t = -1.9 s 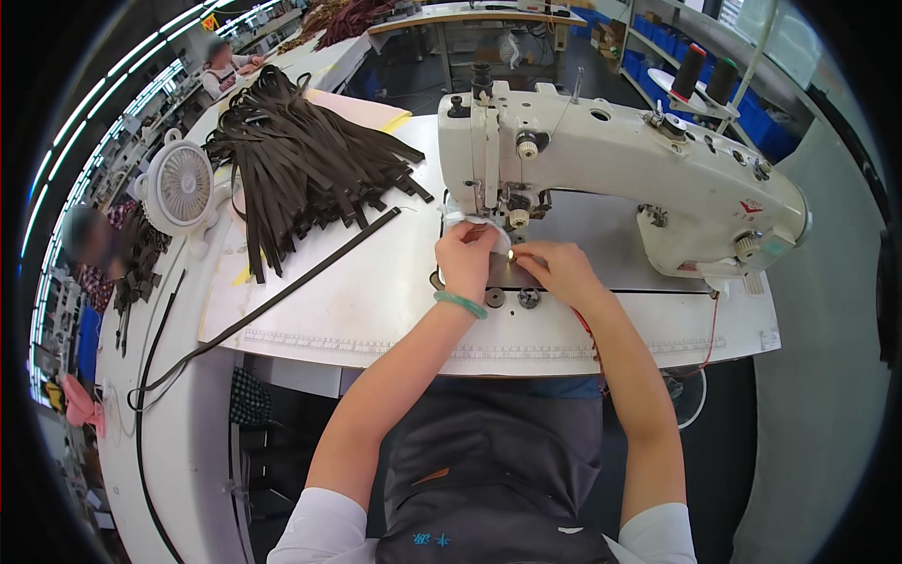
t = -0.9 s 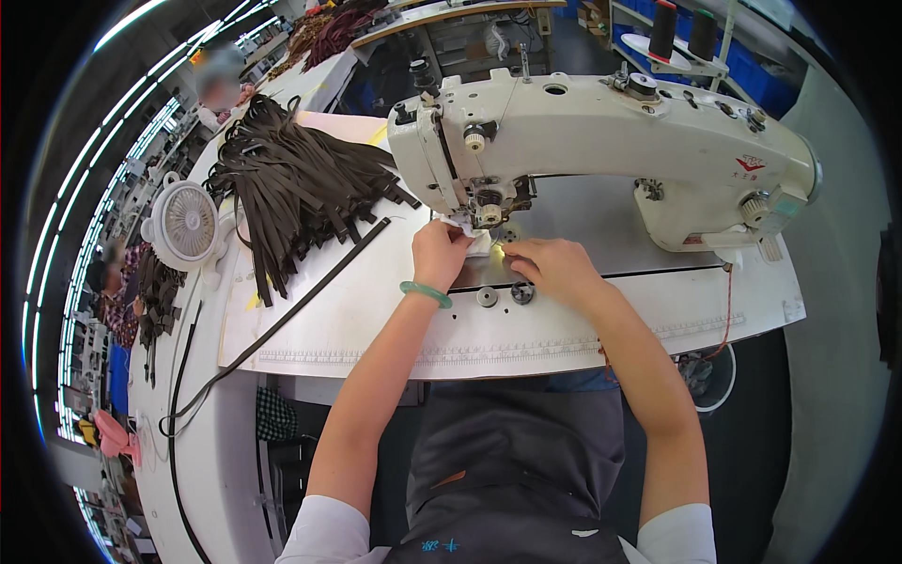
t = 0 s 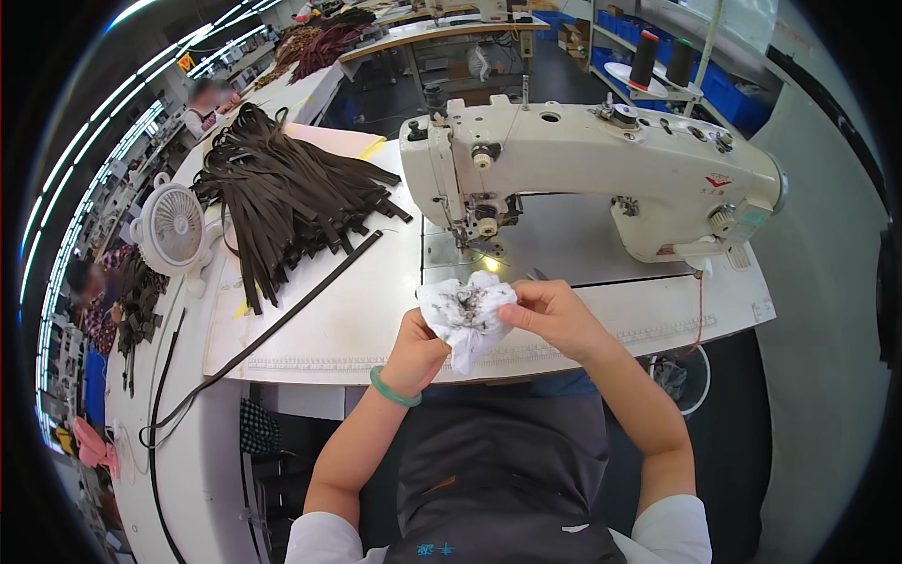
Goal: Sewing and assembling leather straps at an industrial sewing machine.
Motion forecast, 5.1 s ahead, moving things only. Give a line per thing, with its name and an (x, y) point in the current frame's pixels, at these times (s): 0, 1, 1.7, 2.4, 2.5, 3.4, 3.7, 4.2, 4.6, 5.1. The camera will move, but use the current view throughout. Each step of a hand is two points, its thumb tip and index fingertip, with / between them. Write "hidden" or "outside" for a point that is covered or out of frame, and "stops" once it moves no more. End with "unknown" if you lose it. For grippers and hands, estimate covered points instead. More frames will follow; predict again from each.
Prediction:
white cleaning cloth: (465, 316) (658, 249) (689, 245) stops
red-handled thread snips: (538, 275) (538, 275) (538, 275) (636, 87) (642, 92) (687, 99) (691, 138) (706, 161) hidden hidden
empty metal bobbin: (478, 304) (478, 304) (478, 304) (487, 299) (496, 290) hidden hidden (619, 111) stops
bobbin wound with dark thread: (623, 113) (623, 113) (623, 113) hidden hidden hidden hidden hidden (634, 261) (623, 248)
left hand: (464, 337)/(470, 292) (494, 388)/(514, 365) (445, 351)/(452, 333) (492, 313)/(496, 295) (500, 308)/(502, 288) (635, 134)/(633, 106) (631, 148)/(640, 115) (640, 311)/(669, 294) (615, 272)/(638, 250) (602, 257)/(626, 236)
right hand: (501, 318)/(490, 317) (652, 258)/(665, 257) (674, 281)/(677, 270) (625, 124)/(642, 108) (623, 123)/(640, 108) (648, 96)/(645, 102) (644, 153)/(653, 144) (684, 158)/(698, 172) (645, 110)/(648, 111) (638, 116)/(645, 120)

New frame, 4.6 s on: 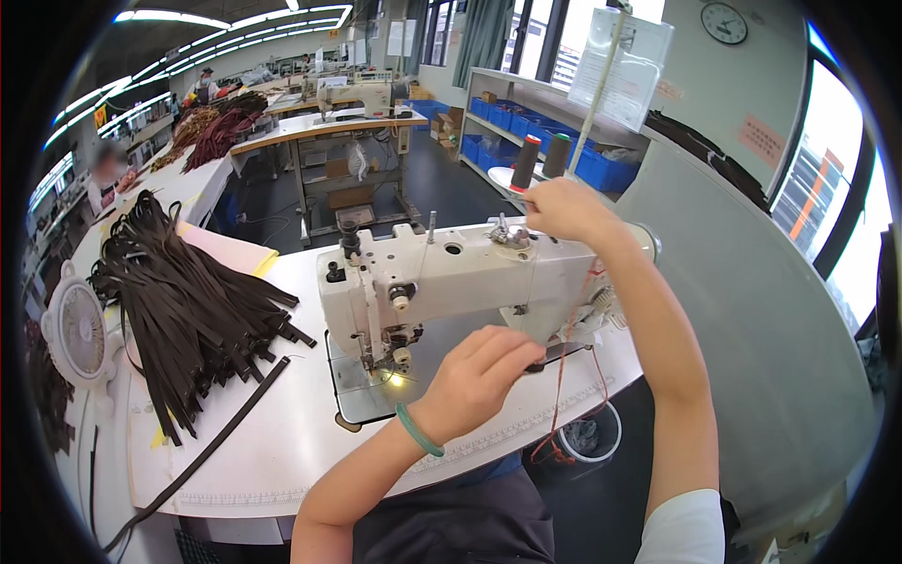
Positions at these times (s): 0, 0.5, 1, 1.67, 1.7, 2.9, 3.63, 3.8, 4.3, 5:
red-handled thread snips: hidden hidden hidden hidden hidden (545, 248) (549, 337) (487, 470) (450, 463) (453, 497)
bobbin wound with dark thread: (534, 367) (522, 356) hidden hidden hidden hidden (454, 468) (450, 484) (429, 458) (412, 469)
left hand: (517, 376)/(536, 357) (502, 365)/(522, 345) (520, 406)/(521, 395) (507, 401)/(519, 390) (499, 402)/(513, 389) (461, 462)/(491, 452) (454, 479)/(462, 449) (450, 496)/(440, 468) (411, 478)/(399, 454) (417, 485)/(405, 462)
right hand: (523, 223)/(524, 220) (517, 228)/(522, 230) (515, 224)/(520, 220) (518, 208)/(520, 206) (504, 211)/(503, 208) (538, 256)/(550, 247) (508, 355)/(520, 331) (460, 494)/(458, 475) (440, 452)/(435, 466) (432, 499)/(428, 499)

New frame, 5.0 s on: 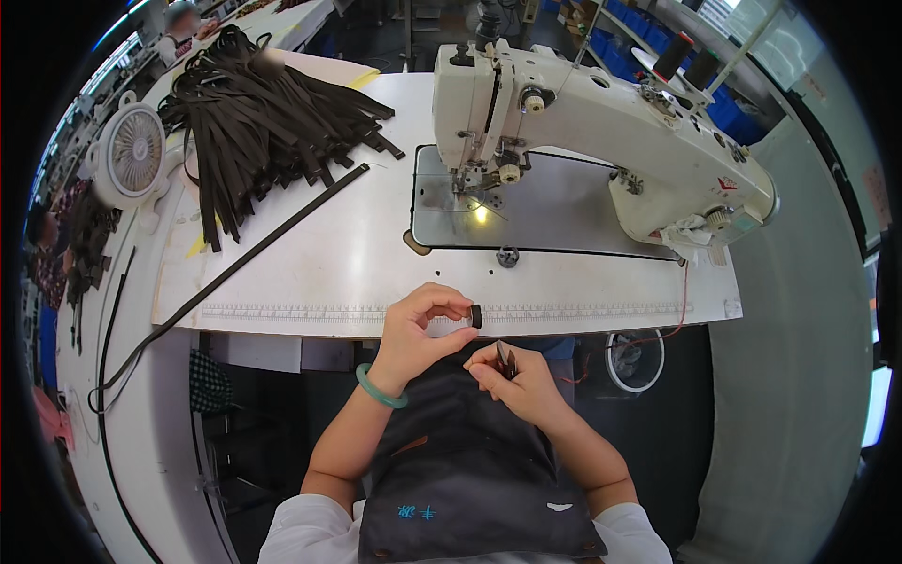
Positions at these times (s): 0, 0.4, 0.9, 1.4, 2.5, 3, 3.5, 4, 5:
red-handled thread snips: (506, 364) (497, 386) (612, 310) (562, 328) (536, 347) (548, 363) (530, 374) (556, 355) (617, 303)
bobbin wound with dark thread: (475, 316) (468, 319) (459, 323) (533, 334) (498, 335) (488, 358) (468, 390) hidden hidden
metal bobbin case: (507, 258) (507, 258) (507, 258) (507, 258) (502, 328) (492, 356) (471, 387) hidden hidden
right hand: (483, 358)/(478, 358) (475, 378)/(476, 370) (570, 303)/(566, 289) (546, 332)/(532, 325) (500, 346)/(512, 344) (513, 337)/(522, 334) (492, 359)/(507, 357) (541, 335)/(548, 321) (614, 299)/(617, 291)

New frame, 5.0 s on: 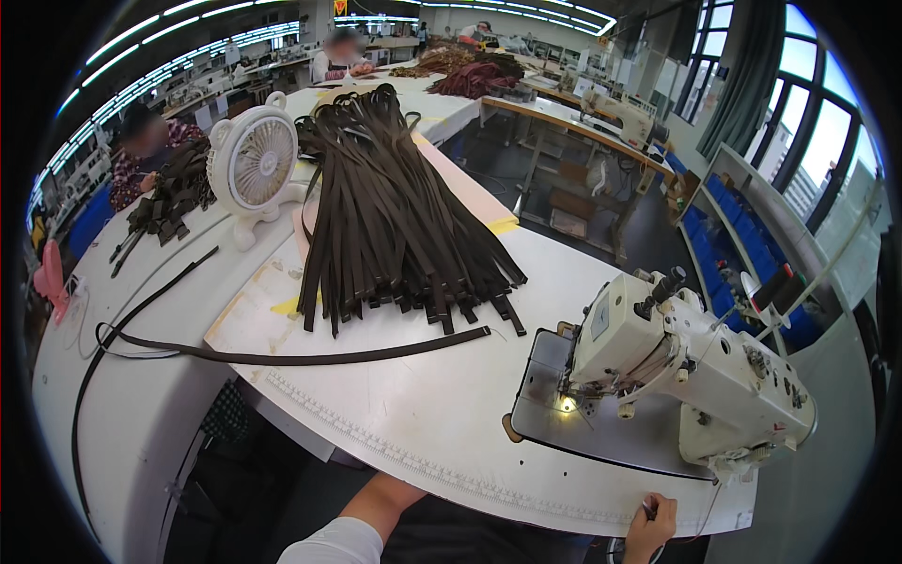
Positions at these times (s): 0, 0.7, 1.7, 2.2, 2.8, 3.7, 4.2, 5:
red-handled thread snips: (650, 509) (650, 517) (520, 548) (527, 550) (569, 406) (558, 449) (550, 473) (516, 542)
long dark leather strap: (289, 361) (289, 361) (289, 361) (289, 361) (289, 361) (289, 361) (283, 369) outside
left hand: (423, 349)/(427, 343) (436, 380)/(440, 374) (535, 421)/(556, 408) (525, 419)/(552, 417) (505, 417)/(528, 417) (517, 399)/(544, 396) (371, 361)/(366, 347) (503, 463)/(494, 467)
right hand: (648, 505)/(654, 499) (647, 511)/(653, 505) (516, 545)/(527, 536) (518, 549)/(529, 539) (574, 416)/(583, 416) (527, 427)/(533, 422) (542, 480)/(560, 467) (499, 535)/(474, 536)

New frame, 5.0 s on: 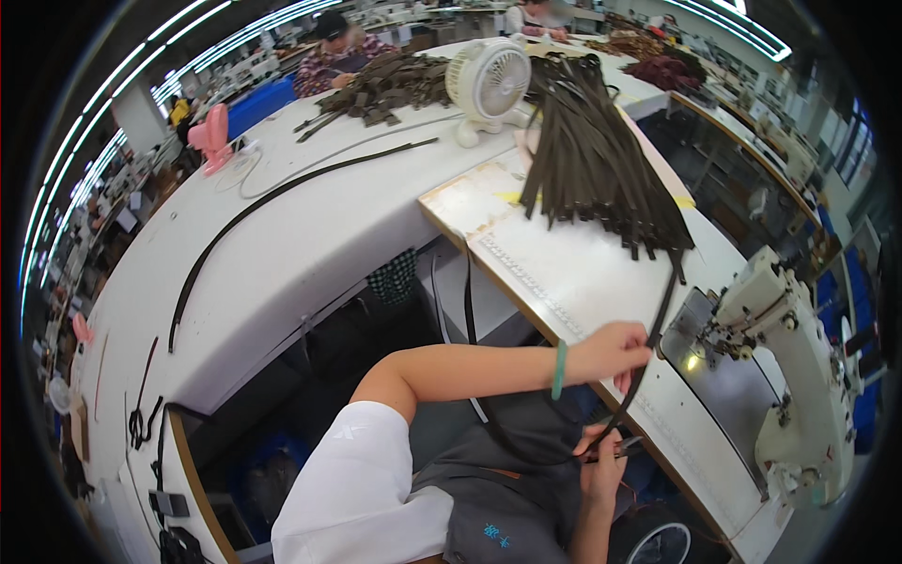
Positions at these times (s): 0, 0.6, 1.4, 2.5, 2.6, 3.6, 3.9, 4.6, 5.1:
red-handled thread snips: (620, 447) (625, 446) (579, 470) (616, 437) (612, 455) hidden hidden hidden hidden
long dark leather strap: (620, 413) (643, 405) (634, 416) (650, 400) stops
left hand: (650, 356)/(640, 359) (659, 343)/(680, 344) (676, 352)/(673, 317) (654, 370)/(677, 370) (656, 365)/(677, 364) (666, 357)/(683, 357) (664, 354)/(684, 356) (663, 355)/(683, 355) (662, 351)/(674, 347)
right hand: (611, 434)/(589, 431) (613, 430)/(596, 425) (569, 456)/(556, 449) (615, 431)/(605, 420) (609, 447)/(617, 428) unknown

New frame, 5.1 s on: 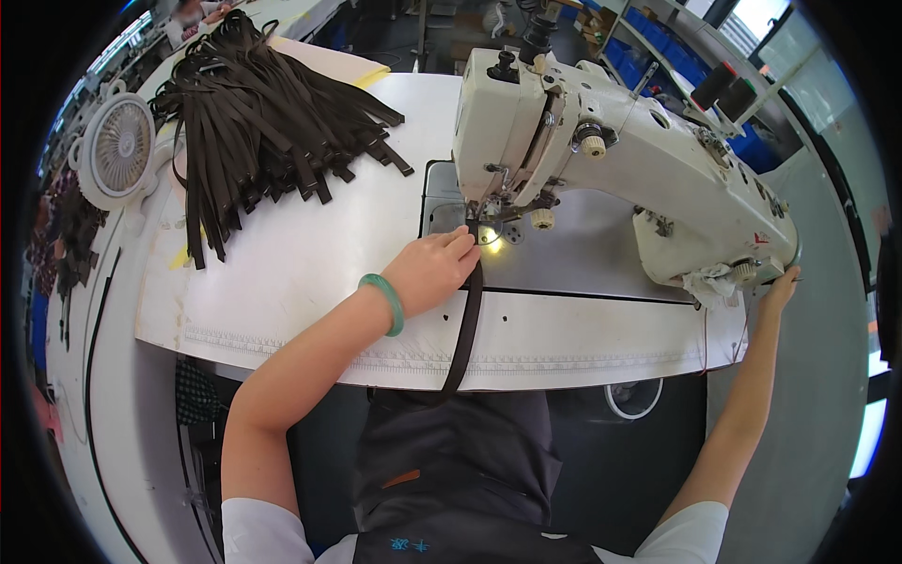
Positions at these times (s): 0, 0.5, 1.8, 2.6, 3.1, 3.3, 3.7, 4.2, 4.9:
long dark leather strap: (464, 350) (463, 347) (473, 352) (490, 350) stops
right hand: (790, 266)/(782, 260) (807, 250)/(811, 256) (474, 403)/(442, 408) (475, 414)/(469, 418) (474, 419)/(472, 425) (471, 418)/(467, 422) stops

